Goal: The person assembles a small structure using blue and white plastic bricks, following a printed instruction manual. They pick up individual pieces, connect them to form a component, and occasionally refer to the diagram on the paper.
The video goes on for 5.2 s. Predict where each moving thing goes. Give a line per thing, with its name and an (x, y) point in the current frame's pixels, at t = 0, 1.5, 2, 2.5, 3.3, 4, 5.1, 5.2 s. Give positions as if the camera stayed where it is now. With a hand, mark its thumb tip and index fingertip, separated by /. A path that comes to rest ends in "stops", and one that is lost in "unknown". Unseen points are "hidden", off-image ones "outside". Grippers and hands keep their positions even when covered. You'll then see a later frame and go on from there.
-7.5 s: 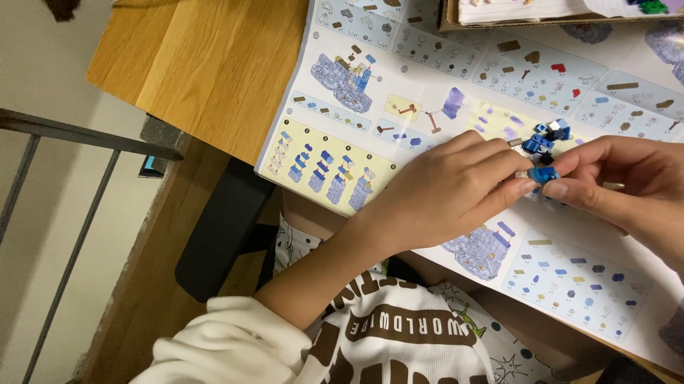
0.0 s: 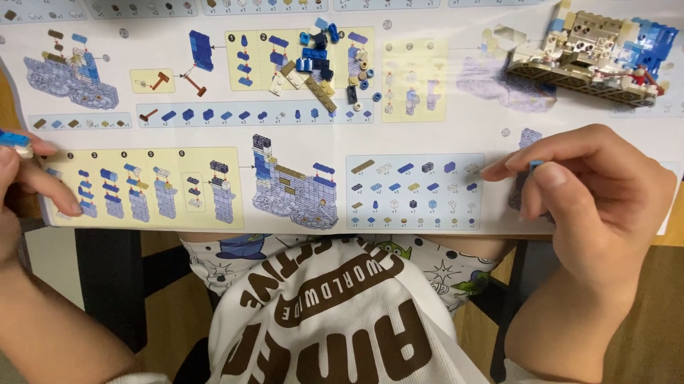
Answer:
blue and white brick assembly: (14, 142) hidden hidden hidden hidden (3, 158) hidden hidden
right hand: (545, 159)/(522, 161) (509, 218)/(511, 244) (420, 280)/(440, 303) (410, 293)/(427, 307) (465, 289)/(473, 306) (384, 309)/(392, 319) (454, 308)/(463, 316) (463, 304)/(468, 310)

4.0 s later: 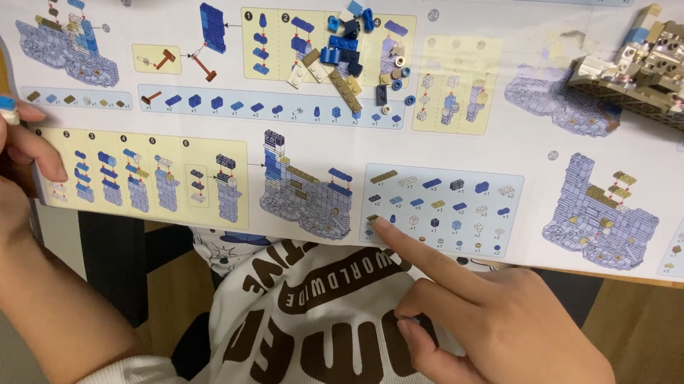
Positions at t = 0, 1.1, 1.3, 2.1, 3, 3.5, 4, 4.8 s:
blue and white brick assembly: (6, 109) hidden hidden hidden hidden outside outside outside
left hand: outside/(41, 120) outside/(31, 110) outside/(31, 110) unknown
right hand: (406, 315)/(412, 325) (482, 322)/(489, 330) (493, 319)/(495, 323) (542, 298)/(543, 325) (555, 286)/(546, 303) (547, 278)/(542, 294) (267, 265)/(277, 269) (185, 148)/(181, 124)

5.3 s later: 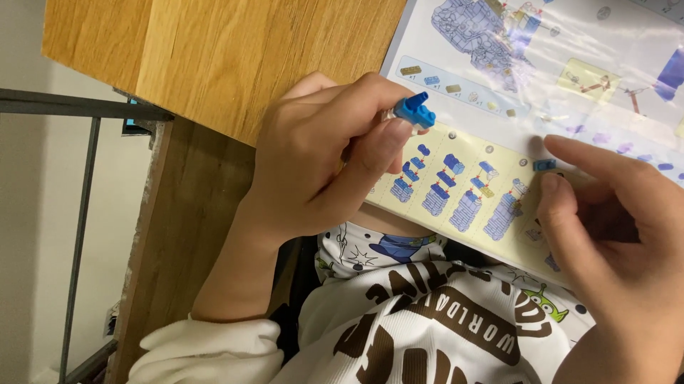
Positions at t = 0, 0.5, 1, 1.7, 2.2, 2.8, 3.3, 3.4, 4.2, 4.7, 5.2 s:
blue and white brick assembly: (413, 112) (402, 113) (404, 116) (409, 95) (420, 104) (389, 89) (355, 89) (357, 79) (344, 48) (352, 50) (349, 51)
small light blue plate: (544, 164) (544, 164) (544, 164) (544, 164) (544, 164) (544, 164) (569, 176) (638, 196) outside outside outside
left hand: (396, 122)/(403, 136) (389, 122)/(403, 133) (391, 123)/(403, 137) (400, 124)/(362, 166) (412, 137)/(381, 160) (384, 110)/(374, 150) (355, 98)/(368, 100) (354, 86)/(364, 90) (349, 53)/(348, 71) (359, 53)/(359, 61) (358, 54)/(356, 60)
right hand: (543, 184)/(547, 148) (546, 180)/(547, 153) (570, 177)/(556, 158) (572, 176)/(560, 156) (577, 175)/(563, 153) (601, 176)/(600, 143) (596, 188)/(591, 189) (659, 210)/(660, 208) outside outside outside

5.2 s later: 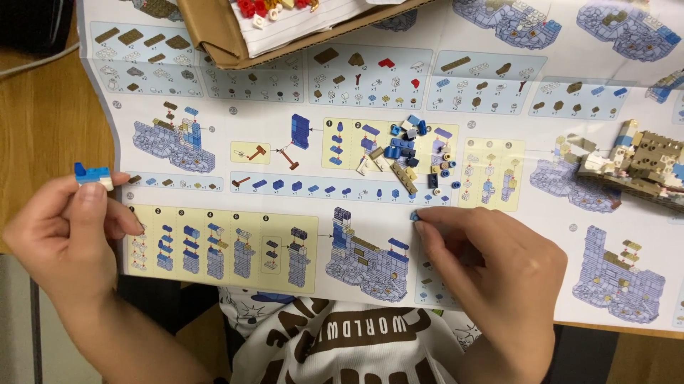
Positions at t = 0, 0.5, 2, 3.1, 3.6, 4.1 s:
small dark blue brick: hidden hidden hidden (436, 158) (430, 220) (429, 194)
right hand: (428, 224)/(423, 221) (427, 225)/(427, 215) (429, 146)/(431, 142) (429, 165)/(434, 145) (433, 227)/(444, 208) (434, 196)/(440, 181)

